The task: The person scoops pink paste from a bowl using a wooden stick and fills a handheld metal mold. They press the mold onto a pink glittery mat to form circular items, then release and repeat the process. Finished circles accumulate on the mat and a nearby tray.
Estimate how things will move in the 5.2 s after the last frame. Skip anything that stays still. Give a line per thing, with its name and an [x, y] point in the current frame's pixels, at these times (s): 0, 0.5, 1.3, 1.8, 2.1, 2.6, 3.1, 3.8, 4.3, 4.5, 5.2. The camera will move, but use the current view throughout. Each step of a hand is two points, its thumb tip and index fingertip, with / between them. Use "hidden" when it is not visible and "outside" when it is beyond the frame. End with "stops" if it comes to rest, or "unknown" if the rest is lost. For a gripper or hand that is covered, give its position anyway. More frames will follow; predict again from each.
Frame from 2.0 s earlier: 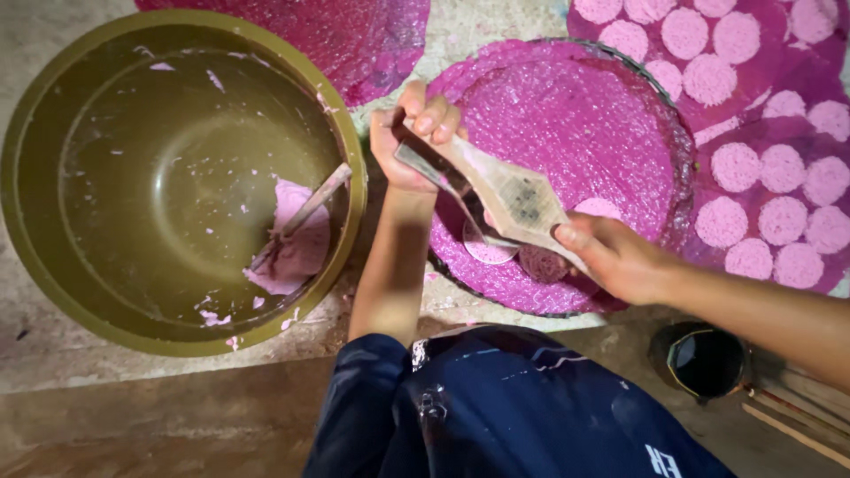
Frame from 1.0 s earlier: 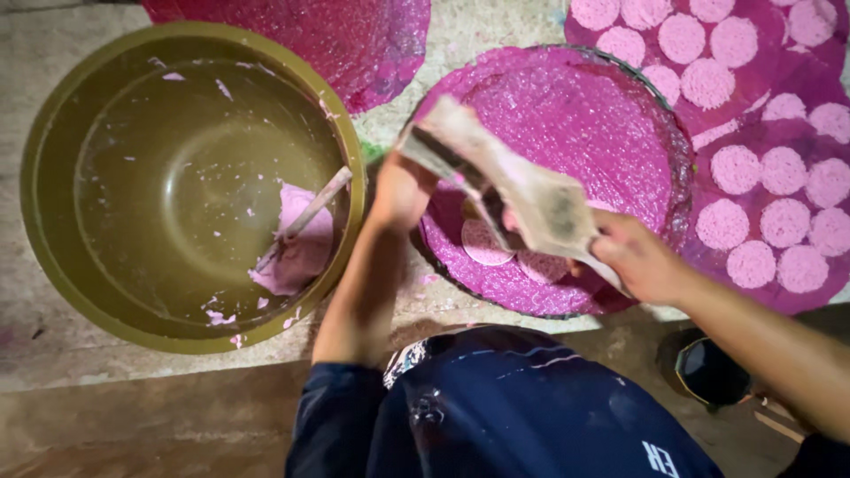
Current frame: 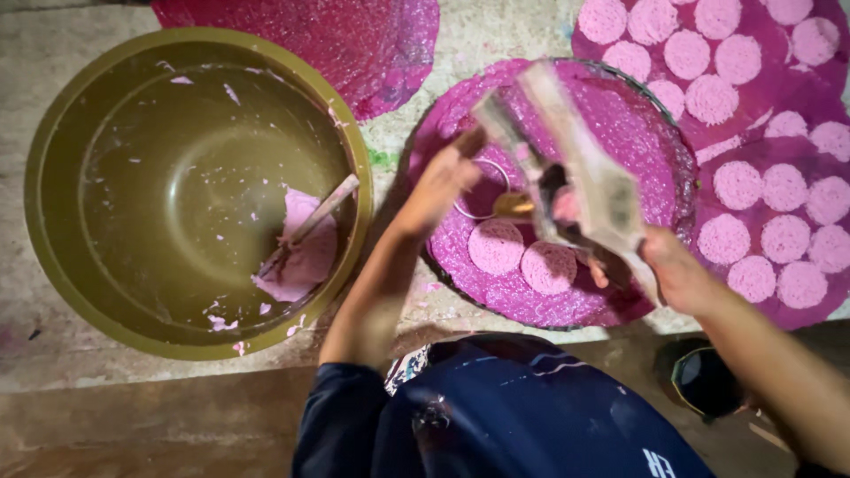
wooden hand press with brass nozzle: [578, 197] [494, 171] [493, 168] [504, 163] [488, 167] [679, 190] [750, 238] outside [279, 392] [112, 378] [74, 394]
wooden scooping stick: [313, 222] [313, 222] [313, 222] [313, 222] [313, 222] [313, 222] [313, 222] [313, 222] [313, 222] [313, 222] [290, 317]
thin white ring: [481, 189] [480, 201] [480, 201] [480, 201] [480, 201] [482, 195] [516, 138] stops
left hand: [474, 167]/[495, 117] [362, 100]/[399, 116] [386, 91]/[406, 112] [398, 84]/[418, 101] [382, 96]/[418, 104] [474, 230]/[489, 152] [592, 231]/[650, 106] outside [258, 462]/[286, 437] [164, 398]/[151, 370] [106, 377]/[46, 363]
right hand: [626, 237]/[592, 261] [544, 179]/[553, 219] [540, 180]/[548, 214] [548, 167]/[559, 201] [541, 178]/[535, 189] [725, 262]/[645, 241] [738, 329]/[702, 294] outside [333, 355]/[285, 386] [257, 267]/[219, 257] [292, 323]/[282, 313]

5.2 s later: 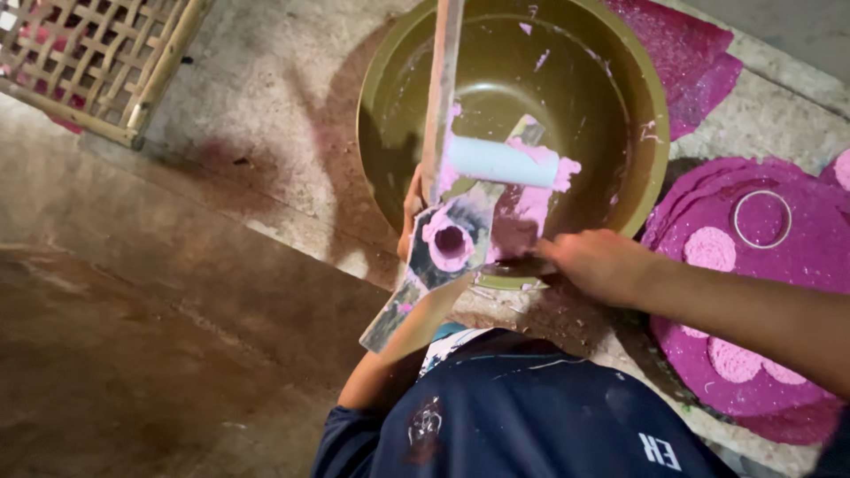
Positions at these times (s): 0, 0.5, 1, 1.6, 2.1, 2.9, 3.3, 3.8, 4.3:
wooden hand press with brass nozzle: [449, 212] [451, 215] [490, 232] [509, 195] [520, 165] [533, 206] [550, 213] [523, 140] [492, 103]
wooden scooping stick: [521, 262] [487, 255] [590, 238] [596, 221] [576, 181] [603, 242] [558, 239] [544, 211] [554, 212]
left hand: [477, 214]/[461, 176] [495, 203]/[468, 160] [515, 239]/[505, 186] [545, 217]/[540, 177] [525, 184]/[528, 140] [542, 237]/[528, 196] [552, 226]/[554, 164] [537, 170]/[516, 108] [509, 133]/[495, 94]
right hand: [565, 263]/[546, 252] [517, 255]/[527, 249] [688, 259]/[657, 241] [721, 284]/[702, 245] [633, 249]/[624, 213] [700, 280]/[680, 257] [633, 268]/[635, 258] [617, 256]/[604, 233] [615, 261]/[604, 238]

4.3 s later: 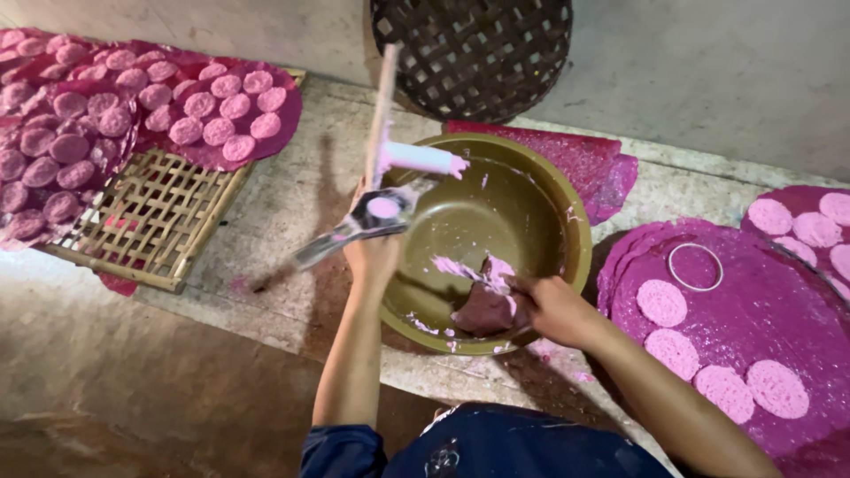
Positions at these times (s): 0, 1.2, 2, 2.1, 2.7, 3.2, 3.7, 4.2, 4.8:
wooden hand press with brass nozzle: [382, 193] [718, 365] outside outside [837, 344] [727, 318] [678, 279] [686, 278] [692, 283]
wooden scooping stick: [478, 275] [454, 275] stops
thin white ring: [695, 267] [695, 267] [695, 267] [695, 267] [656, 302] [646, 305] stops
round tray stacked with pink glittery mats: [728, 339] [728, 339] [686, 318] [688, 312] [682, 303] stops
left hand: [400, 211]/[383, 187] [668, 397]/[676, 378] [583, 319]/[567, 295] [587, 326]/[554, 286] [633, 340]/[636, 275] [654, 233]/[678, 218] [594, 203]/[610, 203] [614, 206]/[625, 210] [611, 209]/[626, 213]
right hand: [514, 300]/[504, 283] outside/[739, 368] outside/[788, 378] outside/[782, 373] outside/[773, 374] [789, 369]/[732, 399] [728, 315]/[717, 371] [738, 307]/[743, 353] [735, 309]/[731, 359]

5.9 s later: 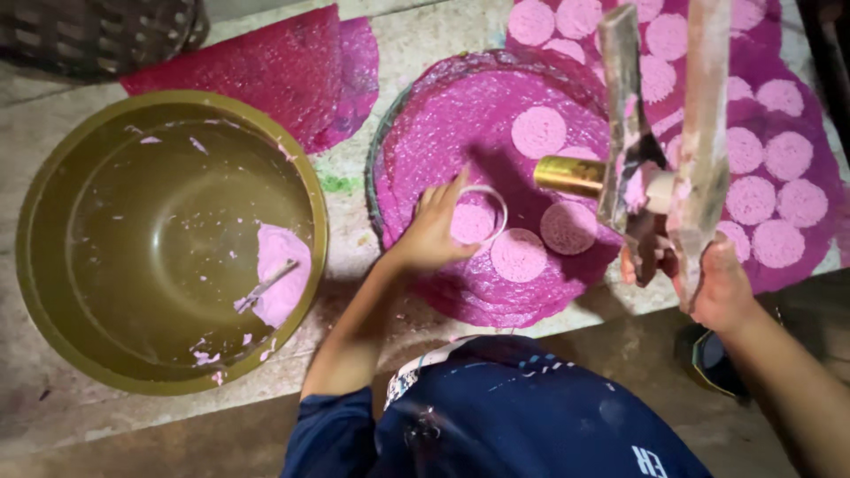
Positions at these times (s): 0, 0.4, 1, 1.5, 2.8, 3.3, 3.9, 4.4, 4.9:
wooden hand press with brass nozzle: [653, 186] [674, 199] [535, 168] [544, 159] [540, 163] [677, 182] [473, 468] outside [45, 448]
wooden scooping stick: [268, 284] [268, 284] [268, 284] [268, 284] [268, 284] [268, 284] [268, 284] [268, 284] [247, 327]
thin white ring: [478, 214] [512, 191] [516, 194] [516, 194] [516, 194] [470, 177] [455, 174] stops
left hand: [478, 250]/[462, 169] [520, 209]/[507, 138] [412, 94]/[447, 116] [438, 91]/[459, 117] [468, 122]/[488, 113] [484, 211]/[448, 133] outside/[526, 453] outside [97, 462]/[97, 452]
right hand: [724, 244]/[646, 228] [740, 256]/[659, 250] [586, 176]/[594, 225] [590, 170]/[608, 196] [593, 193]/[582, 203] [726, 252]/[658, 253] outside/[543, 420] outside [213, 367]/[179, 340]

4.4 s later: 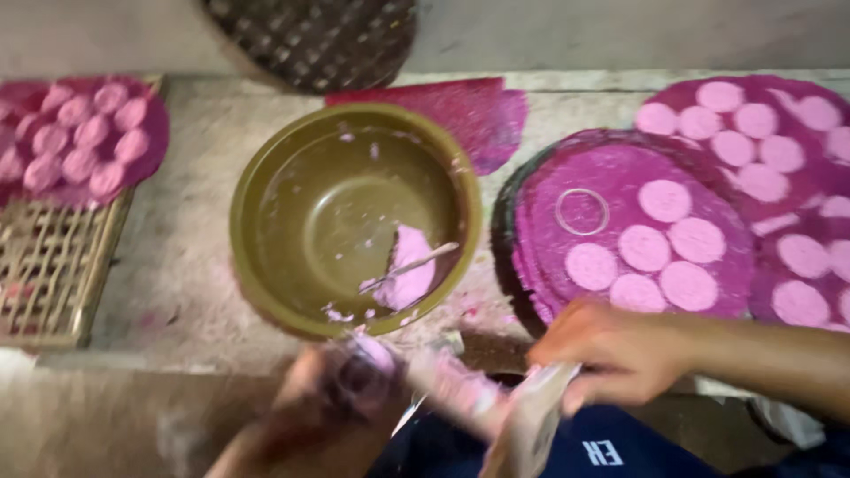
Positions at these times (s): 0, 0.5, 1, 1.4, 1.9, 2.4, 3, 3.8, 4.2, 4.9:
wooden hand press with brass nozzle: [445, 392] [262, 285] [308, 296] [299, 297] [255, 276] [331, 268] [328, 273] [269, 230] [287, 218] [444, 262]
wooden scooping stick: [412, 266] [383, 275] [425, 234] [413, 268] [431, 279] [386, 259] [372, 276] [344, 253] [355, 229] [390, 239]
left hand: [388, 375]/[400, 389] [292, 310]/[290, 304] [269, 295]/[277, 267] [301, 290]/[259, 273] [280, 271]/[234, 249] [353, 280]/[347, 240] [326, 267]/[322, 235] [277, 227]/[243, 214] [303, 238]/[267, 203] [423, 321]/[439, 294]
right hand: [560, 422]/[555, 386] [393, 270]/[377, 239] [420, 218]/[425, 219] [408, 271]/[410, 269] [451, 277]/[438, 271] [387, 274]/[374, 260] [387, 291]/[373, 277] [361, 285]/[326, 241] [378, 250]/[364, 225] [492, 212]/[416, 180]

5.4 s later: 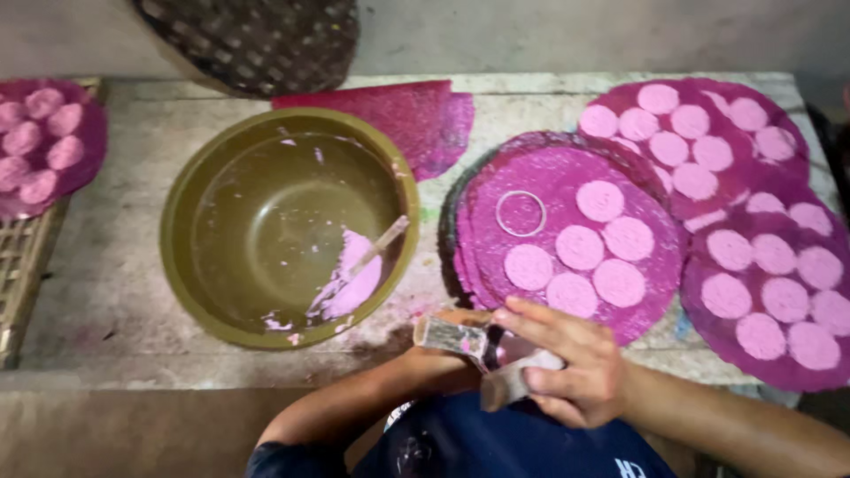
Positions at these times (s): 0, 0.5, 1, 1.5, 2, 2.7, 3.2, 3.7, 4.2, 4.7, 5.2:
wooden hand press with brass nozzle: [498, 352] [597, 257] [673, 244] [636, 237] [546, 233] [522, 216] [510, 222] [515, 211] [579, 203] [653, 227] [671, 230]
thin white ring: [521, 214] [521, 214] [521, 214] [503, 247] [498, 251] [498, 251] [498, 251] [498, 251] [498, 251] [510, 253] [522, 206]
round tray stacked with pink glittery mats: [564, 242] [564, 242] [549, 239] stops
left hand: [511, 372]/[517, 346] [526, 244]/[544, 214] [449, 238]/[433, 212] [498, 283]/[499, 267] [455, 171]/[478, 166] [439, 176]/[455, 173] [439, 168]/[451, 171] [440, 161]/[451, 165] [483, 250]/[484, 221] [510, 283]/[495, 215] [527, 233]/[508, 166]
right hand: [538, 377]/[530, 360] [632, 354]/[590, 304] [677, 325]/[637, 282] [677, 302]/[606, 284] [603, 253]/[588, 299] [561, 227]/[580, 265] [552, 236]/[557, 272] [551, 232]/[557, 258] [626, 251]/[583, 236] [687, 283]/[635, 266] [710, 282]/[645, 276]

